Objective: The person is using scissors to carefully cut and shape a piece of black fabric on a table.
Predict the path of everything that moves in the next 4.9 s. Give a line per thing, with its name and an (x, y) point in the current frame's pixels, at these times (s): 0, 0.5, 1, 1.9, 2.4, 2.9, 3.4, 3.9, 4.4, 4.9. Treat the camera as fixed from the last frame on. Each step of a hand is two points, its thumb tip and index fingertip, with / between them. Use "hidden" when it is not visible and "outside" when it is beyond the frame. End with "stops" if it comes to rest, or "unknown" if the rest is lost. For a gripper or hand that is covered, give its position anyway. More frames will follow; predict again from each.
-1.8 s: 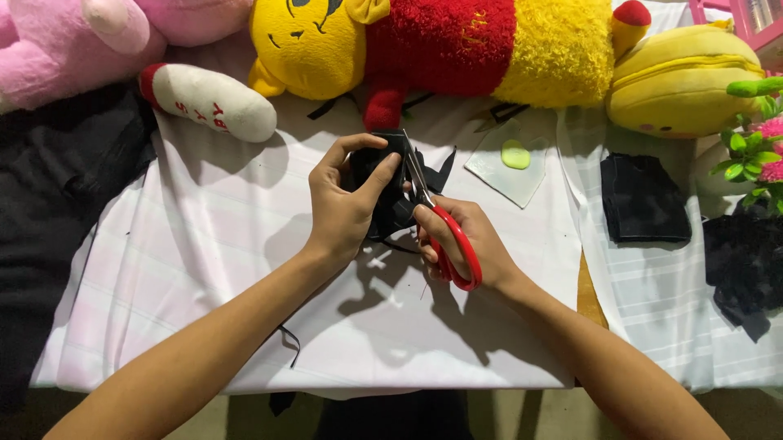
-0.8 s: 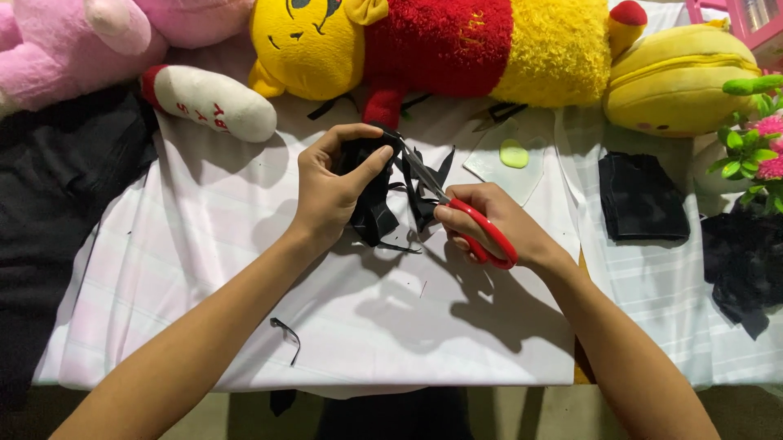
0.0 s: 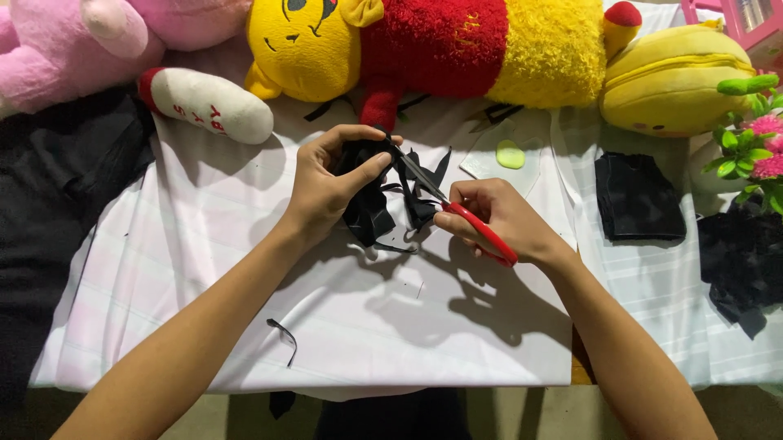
left hand: (395, 157)/(388, 134) (391, 159)/(383, 135) (393, 161)/(388, 136) (390, 165)/(388, 137) (394, 169)/(390, 137) (396, 170)/(392, 139) (401, 176)/(395, 132) (400, 175)/(395, 132) (387, 155)/(390, 129) (385, 154)/(381, 122)

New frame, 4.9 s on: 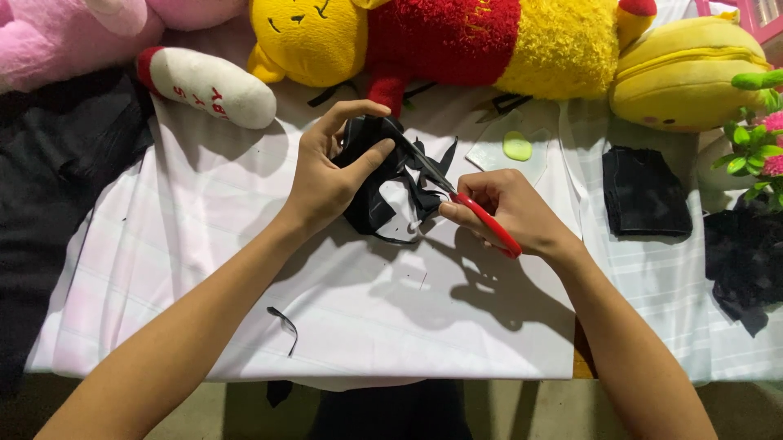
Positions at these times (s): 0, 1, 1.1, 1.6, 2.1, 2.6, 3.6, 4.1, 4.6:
red-handled scissors: (454, 194) (488, 150) (493, 145) (485, 146) (457, 170) (444, 193) stops
small black fabric piece: (371, 161) (401, 175) (406, 172) (411, 195) (376, 156) (368, 144) (368, 143) (379, 148) (380, 150)
left hand: (391, 142)/(388, 107) (422, 185)/(414, 124) (419, 176)/(414, 128) (396, 182)/(428, 189) (399, 143)/(396, 115) (394, 137)/(379, 101) (385, 129)/(369, 94) (402, 153)/(390, 108) (405, 156)/(393, 109)
right hand: (440, 211)/(465, 226) (430, 188)/(451, 177) (438, 183)/(459, 174) (435, 188)/(449, 178) (450, 181)/(448, 206) (438, 203)/(446, 236) (439, 204)/(444, 237) (436, 204)/(440, 237) (427, 205)/(438, 231)

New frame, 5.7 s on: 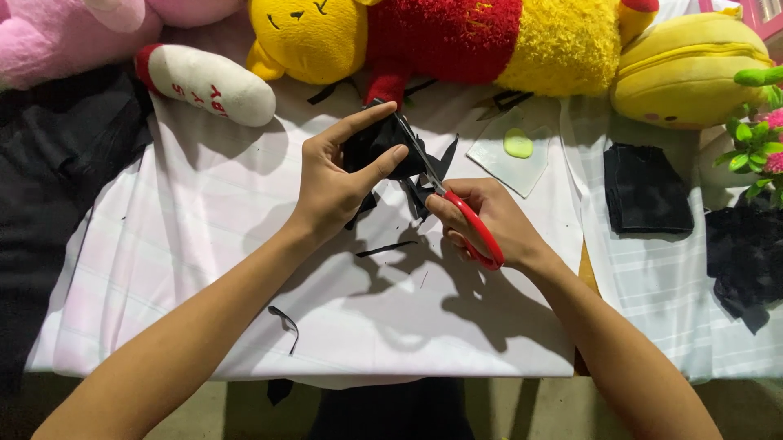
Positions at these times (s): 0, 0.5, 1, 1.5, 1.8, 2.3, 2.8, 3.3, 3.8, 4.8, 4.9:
left hand: (404, 150)/(389, 101) (409, 151)/(394, 101) (411, 158)/(398, 104) (412, 159)/(399, 104) (413, 159)/(400, 105) (383, 129)/(373, 87) (382, 129)/(360, 106) (392, 137)/(394, 122) (407, 150)/(397, 116) (414, 160)/(404, 109) (413, 159)/(403, 109)

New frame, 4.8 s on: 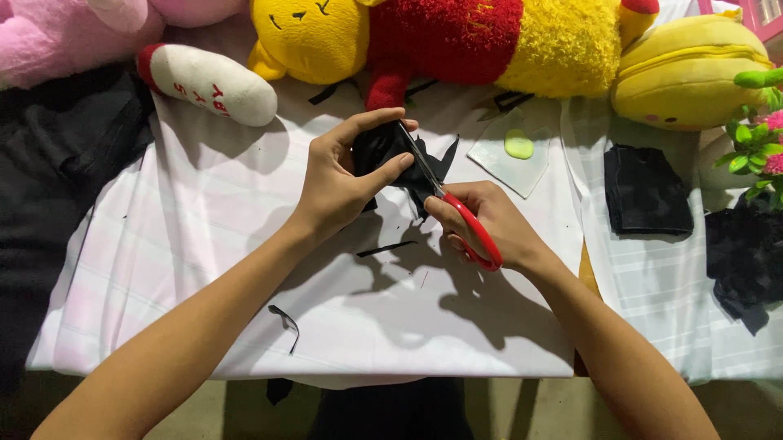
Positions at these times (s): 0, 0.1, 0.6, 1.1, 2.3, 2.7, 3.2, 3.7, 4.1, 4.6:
small black fabric piece: (387, 153) (387, 152) (394, 155) (391, 158) (396, 169) stops
left hand: (415, 160)/(405, 110) (414, 159)/(404, 109) (391, 130)/(383, 105) (383, 127)/(389, 115) (408, 153)/(403, 108) (408, 155)/(404, 109) (408, 157)/(404, 108) (408, 153)/(403, 108) (397, 140)/(400, 107) (399, 135)/(406, 110)

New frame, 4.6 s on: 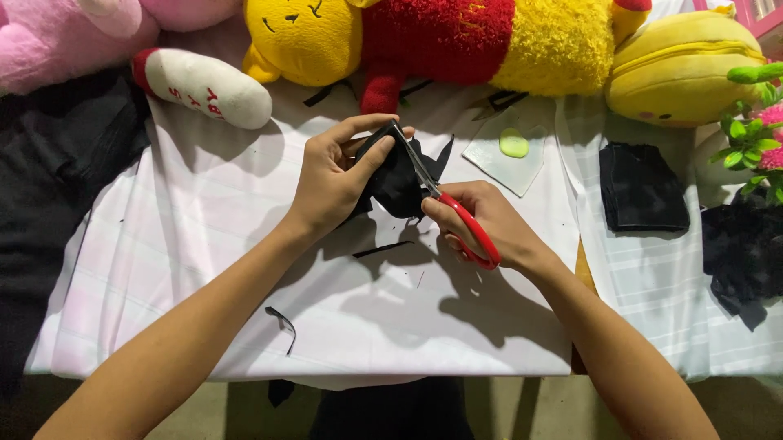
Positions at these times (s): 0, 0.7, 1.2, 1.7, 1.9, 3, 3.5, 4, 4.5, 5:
red-handled scissors: (440, 194) (440, 193) (443, 192) (472, 150) (460, 157) (493, 138) (478, 146) (468, 151) (441, 193) (441, 193)
small black fabric piece: (393, 174) (394, 174) (394, 175) (407, 203) (412, 214) (388, 152) (397, 165) (392, 158) (363, 133) (364, 134)
left hand: (393, 136)/(400, 111) (399, 141)/(407, 114) (395, 137)/(399, 113) (419, 181)/(424, 170) (427, 196)/(433, 183) (354, 132)/(369, 137) (400, 155)/(409, 136) (401, 160)/(408, 145) (375, 128)/(368, 100) (377, 129)/(369, 96)
right hand: (422, 202)/(442, 234) (422, 200)/(445, 233) (425, 196)/(446, 234) (437, 172)/(441, 167) (426, 184)/(429, 170) (453, 162)/(452, 157) (436, 174)/(440, 167) (428, 179)/(434, 177) (426, 205)/(436, 238) (428, 200)/(437, 243)

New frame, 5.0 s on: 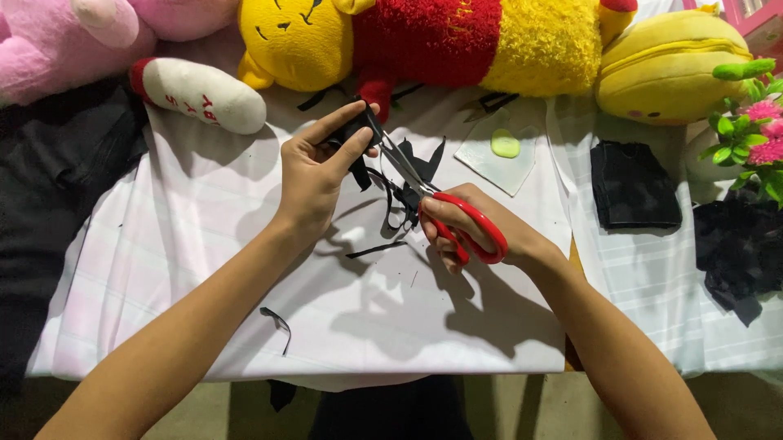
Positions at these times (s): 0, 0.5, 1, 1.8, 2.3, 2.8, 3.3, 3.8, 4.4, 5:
small black fabric piece: (356, 137) (365, 143) (363, 141) (363, 139) (362, 139) (372, 146) (374, 146) (376, 145) (380, 148) (385, 146)
left hand: (368, 132)/(359, 101) (390, 148)/(376, 107) (388, 150)/(372, 106) (388, 149)/(370, 103) (386, 148)/(368, 100) (398, 159)/(377, 105) (397, 160)/(375, 104) (400, 163)/(369, 97) (406, 168)/(374, 101) (413, 174)/(376, 99)

